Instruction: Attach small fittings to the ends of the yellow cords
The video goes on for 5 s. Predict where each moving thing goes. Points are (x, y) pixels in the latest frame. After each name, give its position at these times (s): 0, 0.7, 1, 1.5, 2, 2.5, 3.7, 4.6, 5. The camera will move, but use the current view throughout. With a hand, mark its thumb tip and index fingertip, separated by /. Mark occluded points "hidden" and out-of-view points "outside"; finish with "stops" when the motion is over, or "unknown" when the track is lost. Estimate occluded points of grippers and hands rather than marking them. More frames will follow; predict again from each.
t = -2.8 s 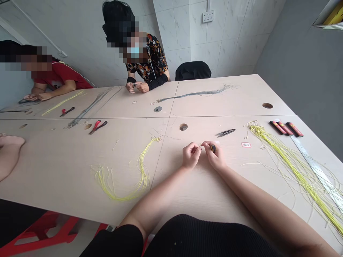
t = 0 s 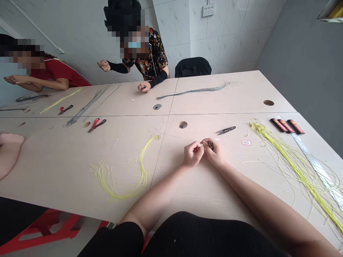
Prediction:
right hand: (203, 142)/(201, 145) (202, 143)/(203, 144) (202, 143)/(202, 145) (202, 142)/(203, 146) (208, 140)/(208, 145) (210, 139)/(209, 143) (214, 132)/(212, 140) (215, 137)/(212, 143) (211, 139)/(210, 143)

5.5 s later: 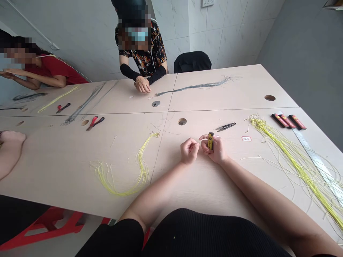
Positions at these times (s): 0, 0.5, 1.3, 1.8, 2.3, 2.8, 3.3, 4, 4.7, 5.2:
yellow and black lighter: (210, 141) (206, 147) (205, 147) (204, 146) (204, 146) (204, 146) (204, 146) (211, 142) (214, 142) (216, 142)
right hand: (211, 135)/(203, 142) (203, 142)/(208, 152) (200, 144)/(209, 153) (199, 143)/(208, 153) (199, 143)/(208, 152) (200, 143)/(208, 153) (201, 143)/(208, 152) (207, 139)/(208, 149) (201, 140)/(201, 144) (203, 141)/(200, 141)

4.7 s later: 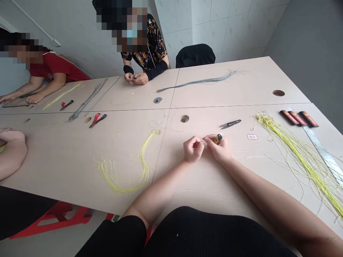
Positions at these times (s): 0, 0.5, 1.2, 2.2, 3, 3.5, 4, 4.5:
yellow and black lighter: (218, 139) (220, 140) (218, 139) (216, 136) (227, 131) (240, 131) (231, 146) (249, 143)
thin yellow cord: (203, 141) (203, 140) (203, 140) (203, 138) (207, 141) (214, 138) (220, 149) (232, 146)
left hand: (205, 141)/(198, 148) (204, 141)/(198, 148) (204, 141)/(198, 148) (203, 140)/(198, 147) (204, 145)/(204, 145) (206, 140)/(206, 143) (219, 157)/(220, 154) (229, 169)/(230, 161)
right hand: (204, 138)/(204, 141) (206, 138)/(203, 139) (204, 138)/(204, 141) (205, 135)/(203, 138) (212, 129)/(212, 133) (227, 139)/(230, 140) (219, 144)/(218, 151) (228, 141)/(238, 147)

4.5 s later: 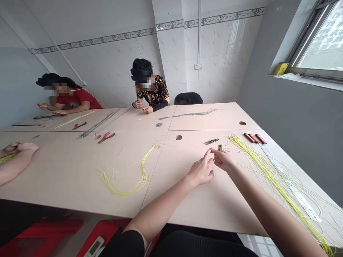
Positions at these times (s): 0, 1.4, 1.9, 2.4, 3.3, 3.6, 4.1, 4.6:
yellow and black lighter: (220, 149) (334, 102) (242, 132) (225, 139) (192, 152) stops
thin yellow cord: (211, 153) (289, 141) (251, 187) hidden hidden hidden hidden hidden
left hand: (211, 171)/(212, 166) (277, 256)/outside (251, 236)/(270, 256) (173, 182)/(180, 183) (150, 146)/(151, 146) (151, 147)/(152, 148) (150, 147)/(151, 148) (147, 142)/(150, 144)
right hand: (208, 149)/(215, 153) (305, 106)/(304, 108) (239, 134)/(242, 138) unknown

